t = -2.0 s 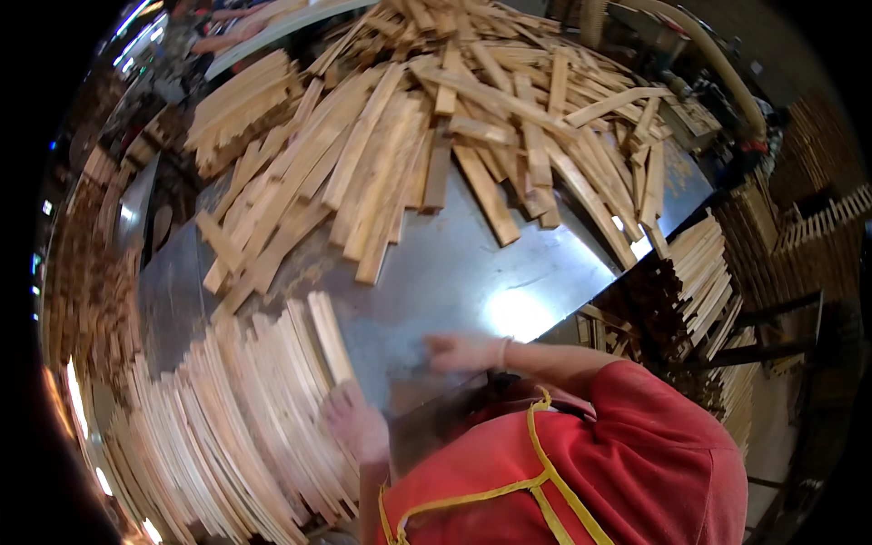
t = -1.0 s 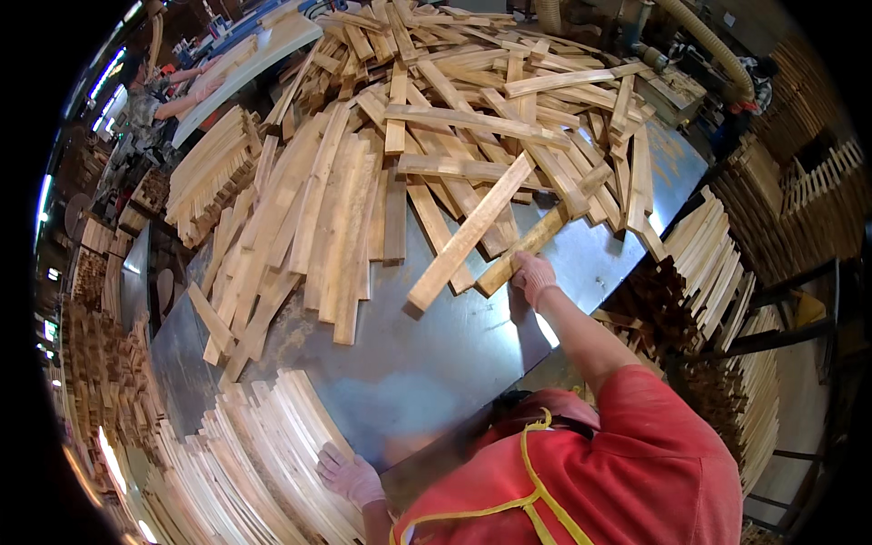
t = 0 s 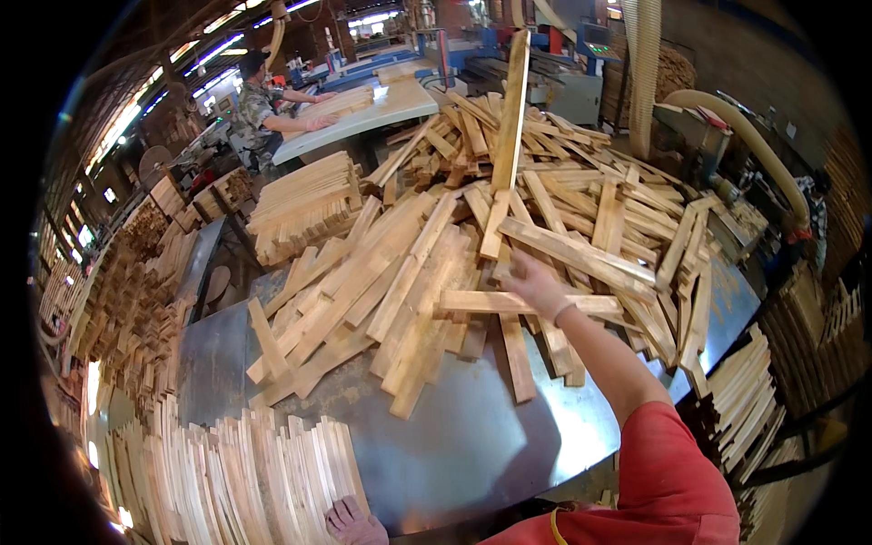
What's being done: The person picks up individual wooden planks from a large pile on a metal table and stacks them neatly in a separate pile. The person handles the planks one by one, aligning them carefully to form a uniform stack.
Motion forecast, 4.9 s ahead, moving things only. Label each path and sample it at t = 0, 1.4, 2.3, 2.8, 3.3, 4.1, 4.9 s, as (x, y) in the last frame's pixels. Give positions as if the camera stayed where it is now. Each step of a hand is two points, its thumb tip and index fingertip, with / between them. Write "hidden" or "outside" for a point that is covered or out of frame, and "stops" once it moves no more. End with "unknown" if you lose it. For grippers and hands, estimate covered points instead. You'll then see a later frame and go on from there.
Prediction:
bundle of wooden planks: hidden (367, 500) (317, 439) (365, 504) (352, 510) (373, 496) (301, 517)
left hand: (374, 518)/(346, 498) outside (308, 479)/(281, 469) (327, 519)/(300, 497) outside (375, 534)/(355, 528) (278, 532)/(249, 517)
right hand: (503, 282)/(512, 255) (388, 481)/(399, 453) (352, 448)/(348, 409) (389, 494)/(389, 451) (393, 506)/(389, 472) (392, 500)/(401, 474) (305, 530)/(309, 523)

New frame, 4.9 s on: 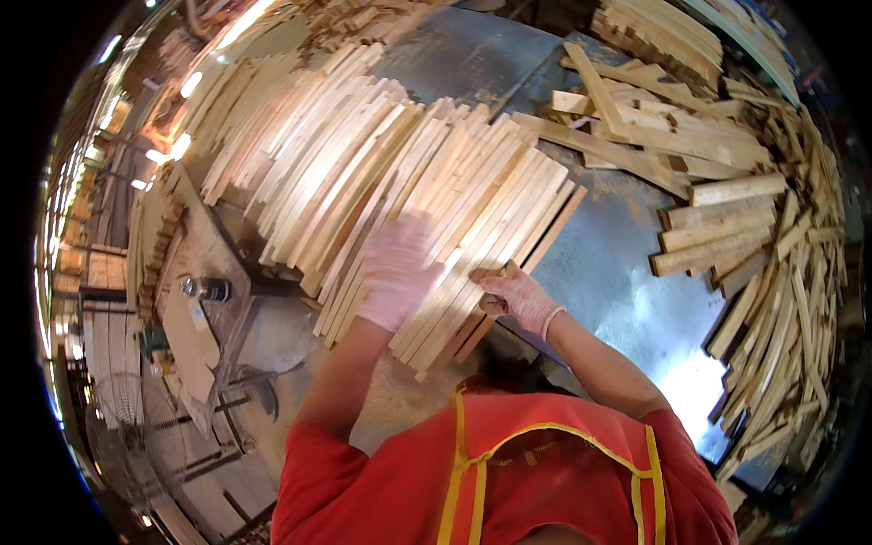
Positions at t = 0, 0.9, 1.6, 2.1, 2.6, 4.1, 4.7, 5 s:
wooden plank: hidden hidden (748, 383) (652, 345) (617, 330) (617, 287) (541, 302) hidden
wooden plank: hidden hidden (778, 320) (676, 263) (655, 267) hidden hidden hidden
pair of wooden planks: hidden hidden hidden hidden hidden hidden (770, 308) (733, 323)
left hand: (444, 261)/(418, 218) (480, 306)/(474, 261) (633, 385)/(646, 347) (629, 367)/(623, 341) (614, 332)/(609, 310) (590, 308)/(581, 273) (607, 368)/(621, 325) (662, 386)/(664, 339)
right hand: (481, 282)/(478, 274) (746, 321)/(761, 317) (746, 375)/(749, 369) (654, 328)/(659, 322) (623, 325)/(623, 316) (649, 380)/(664, 351) (722, 348)/(753, 342) (678, 393)/(705, 366)

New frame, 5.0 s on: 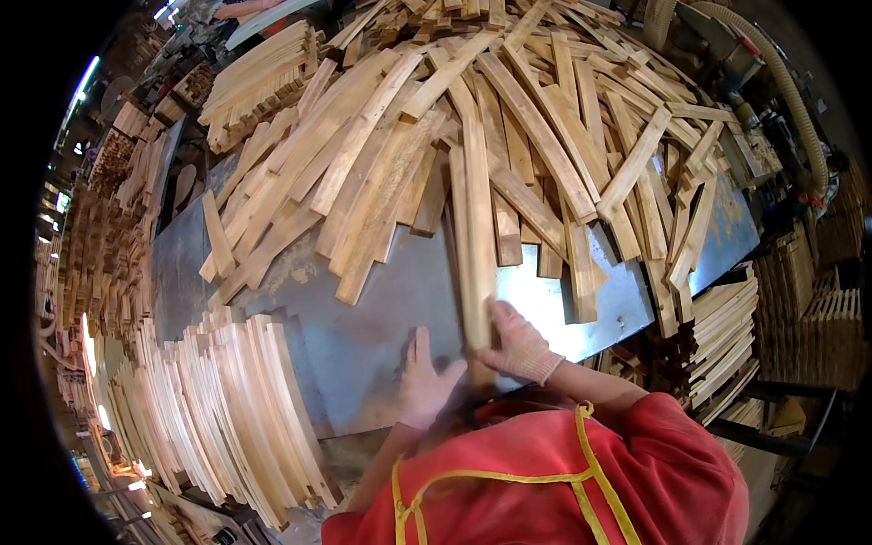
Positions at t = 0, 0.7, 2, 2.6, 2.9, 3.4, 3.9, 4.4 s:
pair of wooden planks: (476, 232) (400, 314) (299, 410) hidden hidden hidden hidden hidden
small bunch of wooden planks: hidden (528, 183) (331, 390) (322, 406) (320, 411) (301, 416) stops
wooden plank: hidden hidden hidden hidden hidden (264, 432) (177, 330) (260, 404)
left hand: (460, 366)/(419, 330) (426, 388)/(398, 347) (333, 419)/(313, 413) (256, 458)/(235, 446) (341, 500)/(341, 500) (290, 510)/(290, 495) (266, 483)/(239, 483) (248, 439)/(244, 445)
right hand: (486, 352)/(494, 297) (530, 241)/(531, 207) (283, 322)/(270, 312) (379, 397)/(366, 369) (322, 405)/(317, 374) (319, 394)/(296, 357) (199, 347)/(195, 322) (268, 440)/(284, 419)

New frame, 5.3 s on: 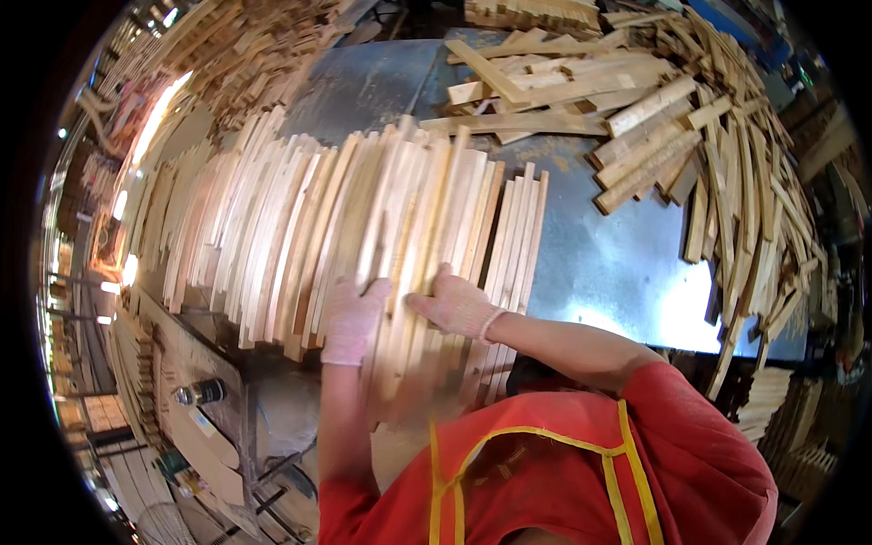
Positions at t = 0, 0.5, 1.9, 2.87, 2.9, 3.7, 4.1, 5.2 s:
pair of wooden planks: hidden hidden hidden (739, 308) (740, 309) (624, 283) (530, 264) (532, 281)
pair of wooden planks: hidden hidden hidden hidden hidden (693, 218) (691, 208) (603, 286)
left hand: (392, 283)/(372, 283) (367, 285)/(328, 266) (543, 283)/(533, 242) (667, 339)/(673, 306) (667, 337)/(673, 304) (621, 323)/(593, 281) (525, 313)/(507, 278) (599, 392)/(575, 362)
right hand: (410, 301)/(446, 290) (518, 255)/(513, 232) (747, 329)/(752, 329) (740, 304)/(746, 299) (740, 305)/(745, 298) (606, 376)/(609, 337) (682, 253)/(701, 228) (599, 318)/(598, 295)

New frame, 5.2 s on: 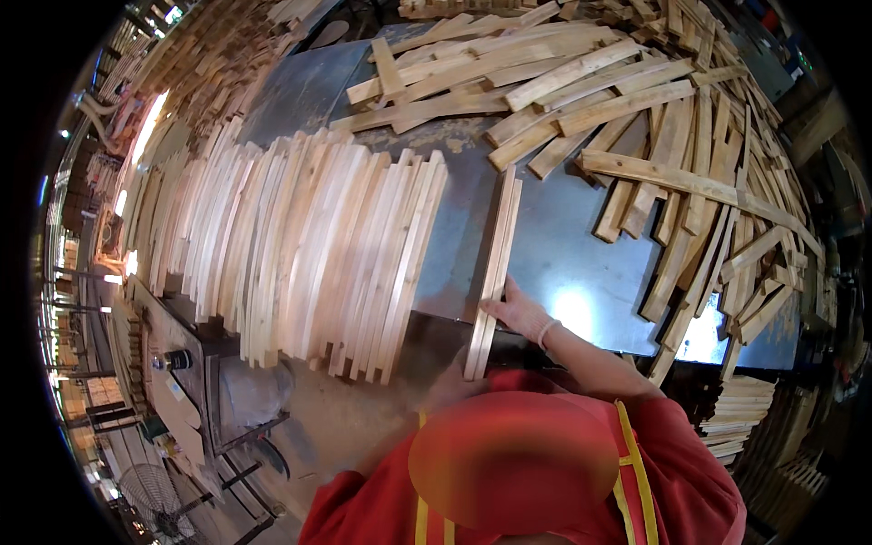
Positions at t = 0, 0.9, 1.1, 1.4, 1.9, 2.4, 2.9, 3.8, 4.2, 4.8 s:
pair of wooden planks: (493, 272) (423, 255) hidden hidden hidden hidden hidden hidden hidden hidden
wooden plank: (702, 187) (574, 256) (577, 254) (563, 251) (454, 259) (433, 257) hidden hidden hidden hidden
wooden plank: hidden (716, 180) (719, 187) (709, 193) (465, 254) (450, 259) hidden hidden hidden hidden
wooden plank: hidden hidden hidden hidden hidden (758, 259) (712, 257) (455, 266) hidden hidden
left hand: (486, 386)/(471, 352) (530, 299)/(523, 250) (537, 280)/(538, 241) (510, 297)/(499, 289) (463, 306)/(438, 276) (472, 316)/(459, 275) (561, 326)/(558, 286) (453, 324)/(427, 294) (445, 303)/(427, 281) (292, 250)/(279, 235)
right hand: (482, 306)/(498, 283) (626, 218)/(629, 190) (692, 191)/(713, 180) (689, 220)/(709, 201) (462, 307)/(467, 291) (703, 256)/(723, 254) (701, 290)/(699, 283) (473, 271)/(470, 264) (448, 182)/(456, 168) (462, 271)/(463, 234)

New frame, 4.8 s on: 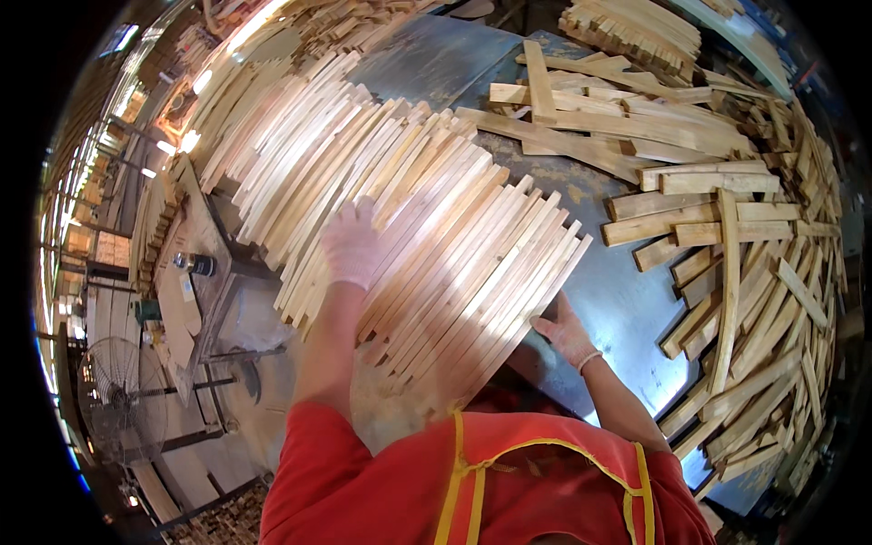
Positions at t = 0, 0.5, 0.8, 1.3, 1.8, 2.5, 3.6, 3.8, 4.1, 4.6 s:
wooden plank: (729, 286) (745, 299) (716, 301) (617, 306) (516, 323) hidden hidden hidden hidden hidden
wooden plank: hidden hidden hidden (728, 364) (634, 357) hidden hidden hidden hidden hidden
wooden plank: hidden hidden hidden (782, 333) (782, 333) (782, 333) (769, 331) (730, 365) (587, 360) (554, 336)
left hand: (373, 226)/(364, 205) (425, 310)/(422, 270) (545, 377)/(553, 329) (589, 357)/(586, 342) (351, 295)/(341, 270) (488, 373)/(499, 337) (585, 441)/(607, 410) (560, 440)/(572, 401) (529, 433)/(524, 397) (519, 381)/(522, 344)
right hand: (534, 322)/(547, 283) (708, 329)/(732, 321) (666, 356)/(689, 335) (713, 379)/(731, 376) (637, 364)/(646, 348) (690, 371)/(707, 369) (734, 383)/(760, 367) (675, 398)/(707, 378) (549, 392)/(567, 368) (664, 336)/(667, 324)

